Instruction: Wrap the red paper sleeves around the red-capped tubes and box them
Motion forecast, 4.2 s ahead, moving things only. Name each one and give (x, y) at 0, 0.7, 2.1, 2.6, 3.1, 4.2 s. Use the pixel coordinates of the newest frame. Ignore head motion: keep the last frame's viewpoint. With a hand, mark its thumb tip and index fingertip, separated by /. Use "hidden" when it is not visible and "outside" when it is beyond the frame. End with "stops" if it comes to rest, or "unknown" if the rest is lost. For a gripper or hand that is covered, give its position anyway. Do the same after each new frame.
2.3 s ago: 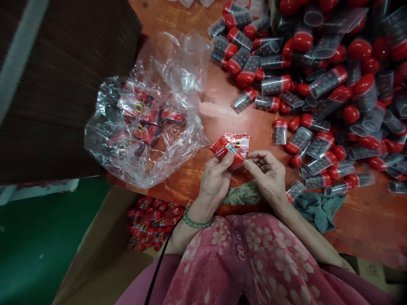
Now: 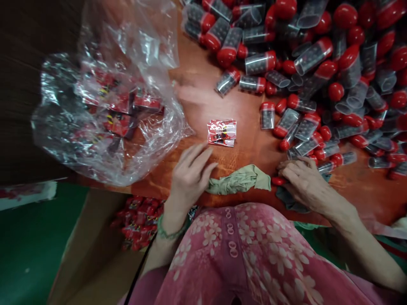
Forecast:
red-capped clear tube: (281, 181) (258, 152) (255, 142) (251, 135) (239, 150) (233, 159)
red printed sleeve: (223, 133) (226, 132) (225, 136) (222, 138) (222, 152) (216, 164)
left hand: (214, 167)/(215, 152) (222, 141)/(230, 137) (222, 139)/(224, 137) (226, 142)/(222, 143) (228, 155)/(225, 156) (231, 169)/(229, 167)
right hand: (286, 180)/(278, 178) (249, 160)/(248, 151) (246, 148)/(245, 142) (249, 146)/(247, 132) (242, 157)/(231, 150) (236, 166)/(226, 165)

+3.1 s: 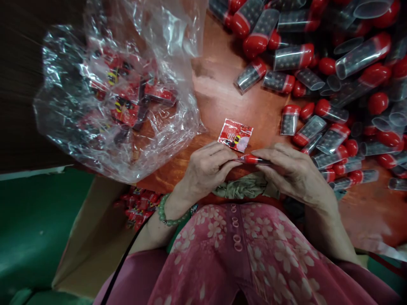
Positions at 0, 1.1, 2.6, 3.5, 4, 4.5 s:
red-capped clear tube: (258, 160) (249, 169) (244, 154) (244, 146) (244, 145) (246, 143)
red printed sleeve: (238, 158) (229, 169) (230, 132) (230, 121) (231, 120) (237, 123)
left hand: (243, 163)/(239, 162) (243, 176)/(240, 173) (239, 145)/(241, 145) (239, 134)/(246, 138) (241, 134)/(244, 135) (247, 136)/(248, 140)
right hand: (259, 167)/(247, 158) (250, 175)/(240, 172) (244, 159)/(242, 141) (245, 159)/(249, 129) (245, 157)/(245, 127) (246, 158)/(246, 132)

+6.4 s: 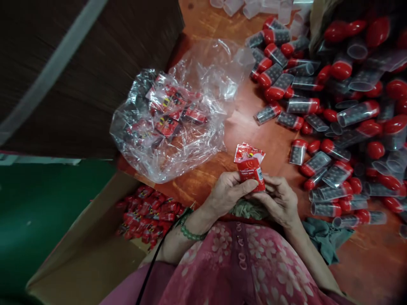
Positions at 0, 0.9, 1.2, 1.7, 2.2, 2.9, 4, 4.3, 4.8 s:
red-capped clear tube: (297, 152) (297, 152) (297, 152) (297, 152) (297, 152) (296, 148) (273, 183) (273, 184) (263, 185)
red printed sleeve: hidden (249, 157) (249, 157) (249, 157) (257, 154) (254, 157) (256, 176) (256, 180) (252, 183)
light green cloth: (248, 210) (236, 205) (246, 208) (259, 203) (265, 196) stops
right hand: (253, 198)/(257, 181) (258, 216)/(250, 201) (258, 211)/(251, 207) (258, 184)/(256, 175) (257, 168)/(252, 169) (291, 153)/(292, 143) (278, 188)/(270, 181) (278, 191)/(270, 184) (266, 192)/(253, 182)

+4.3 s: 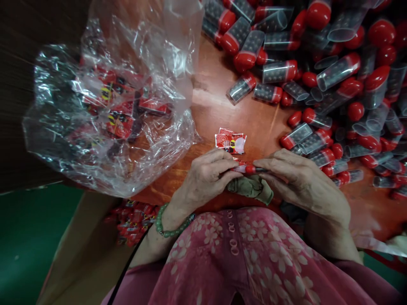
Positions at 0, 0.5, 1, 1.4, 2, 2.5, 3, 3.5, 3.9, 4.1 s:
red-capped clear tube: (257, 169) (247, 173) (262, 160) (254, 156) (243, 151) (245, 149) (243, 153) stops
red printed sleeve: (238, 169) (236, 172) (231, 156) (225, 146) (218, 132) (221, 136) (218, 141) (219, 142) (221, 136) (221, 138)
left hand: (243, 171)/(241, 168) (242, 175)/(240, 173) (238, 171)/(237, 147) (239, 149)/(240, 148) (233, 141)/(233, 146) (241, 148)/(238, 150) (242, 145)/(246, 145) (244, 145)/(244, 145) (237, 142)/(241, 138) (238, 142)/(240, 141)
right hand: (262, 176)/(254, 170) (250, 180)/(235, 172) (256, 162)/(251, 151) (250, 157)/(246, 147) (243, 157)/(240, 140) (241, 157)/(239, 142) (243, 160)/(251, 156) (240, 161)/(249, 157) (240, 156)/(248, 153) (238, 158)/(247, 154)

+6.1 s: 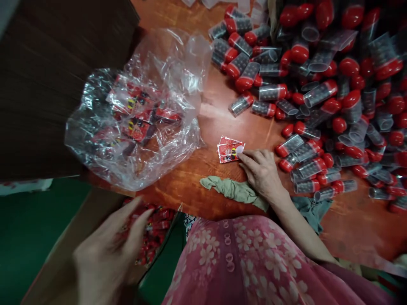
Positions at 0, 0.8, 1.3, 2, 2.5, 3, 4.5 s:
red-capped clear tube: (289, 146) (286, 146) (280, 142) (243, 141) (264, 148) (253, 168) (253, 160)
red printed sleeve: (230, 152) (236, 146) (235, 146) (232, 149) (232, 156) (234, 171) (229, 156)
right hand: (242, 164)/(237, 156) (287, 154)/(276, 143) (278, 146)/(280, 144) (240, 146)/(239, 138) (260, 153)/(256, 138) (257, 177)/(246, 162) (245, 163)/(242, 157)

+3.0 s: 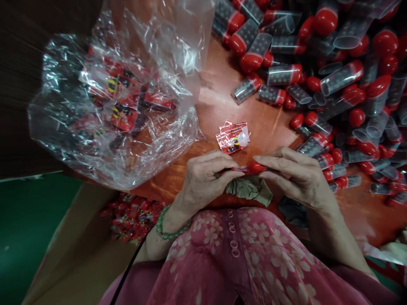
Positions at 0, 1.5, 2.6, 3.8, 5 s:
red-capped clear tube: (261, 167) (260, 157) (255, 160) (250, 153) (246, 152)
red printed sleeve: (238, 169) (233, 152) (234, 143) (224, 135) (233, 142)
left hand: (246, 173)/(241, 172) (244, 161)/(244, 162) (250, 158)/(246, 152) (244, 146)/(244, 143) (239, 141)/(246, 138)
right hand: (263, 176)/(252, 160) (251, 160)/(246, 152) (248, 168)/(248, 147) (246, 166)/(245, 153) (240, 163)/(244, 143)

